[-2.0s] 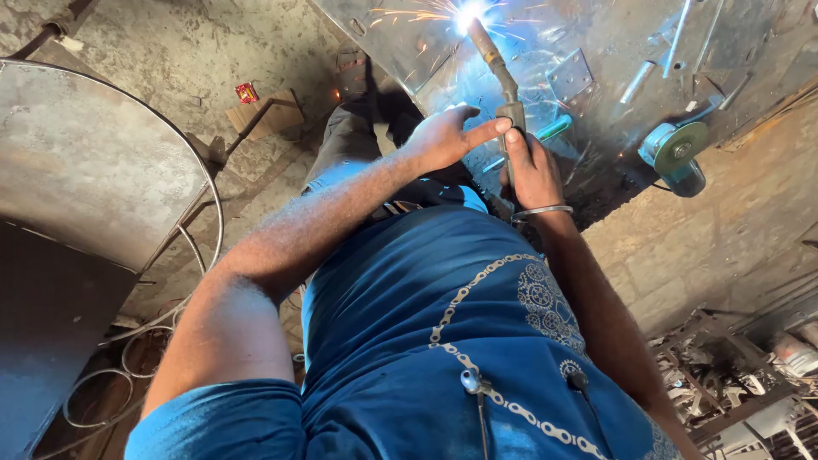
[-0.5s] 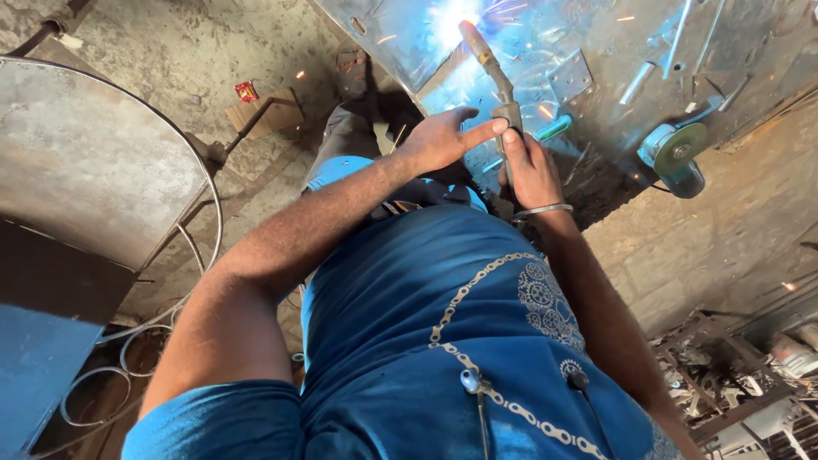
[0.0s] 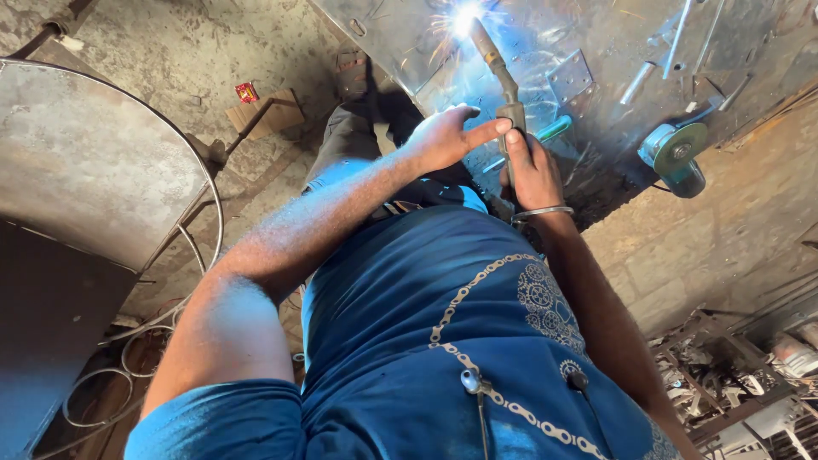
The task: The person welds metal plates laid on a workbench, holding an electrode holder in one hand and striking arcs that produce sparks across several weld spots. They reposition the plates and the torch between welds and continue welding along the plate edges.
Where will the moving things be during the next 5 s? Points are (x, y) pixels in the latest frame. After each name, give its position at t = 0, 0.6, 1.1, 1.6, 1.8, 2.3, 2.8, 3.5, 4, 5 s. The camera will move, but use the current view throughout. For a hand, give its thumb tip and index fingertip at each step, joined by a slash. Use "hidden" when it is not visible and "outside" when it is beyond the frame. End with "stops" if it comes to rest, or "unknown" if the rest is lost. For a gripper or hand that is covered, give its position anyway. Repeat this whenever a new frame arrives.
welding torch: (511, 100) (510, 100) (509, 100) (509, 99) (508, 99) (508, 100) (496, 118) (487, 130) (481, 134) (518, 102)
left hand: (504, 131)/(473, 116) (505, 129)/(479, 124) (501, 130)/(472, 115) (501, 130)/(469, 113) (502, 131)/(469, 115) (502, 129)/(470, 115) (497, 137)/(480, 123) (484, 148)/(464, 143) (483, 148)/(452, 137) (513, 130)/(482, 120)
right hand: (514, 132)/(504, 151) (514, 131)/(501, 149) (512, 134)/(503, 153) (512, 132)/(499, 148) (511, 130)/(500, 148) (513, 130)/(501, 147) (503, 145)/(494, 165) (492, 154)/(482, 167) (488, 153)/(480, 166) (523, 133)/(514, 152)

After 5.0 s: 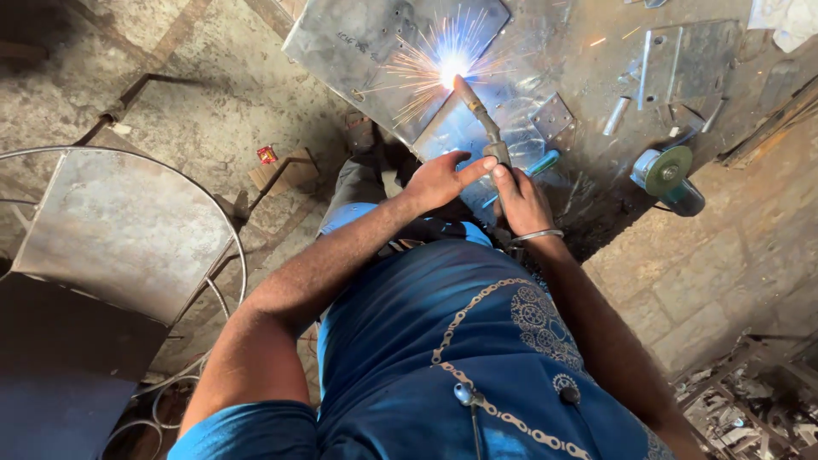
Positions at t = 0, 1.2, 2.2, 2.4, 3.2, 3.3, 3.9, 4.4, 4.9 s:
welding torch: (495, 139) (568, 138) (495, 123) (466, 115) (455, 103) stops
square steel plate with slots: (394, 49) outside (379, 42) stops
left hand: (490, 166)/(466, 158) outside (407, 148)/(385, 144) (454, 133)/(426, 127) (453, 118)/(452, 123) (454, 117)/(454, 125) (450, 117)/(457, 126) (450, 115)/(462, 126) (448, 114)/(462, 120)
right hand: (501, 168)/(498, 185) (564, 169)/(540, 177) (501, 153)/(493, 168) (475, 144)/(476, 163) (463, 133)/(466, 152) stops

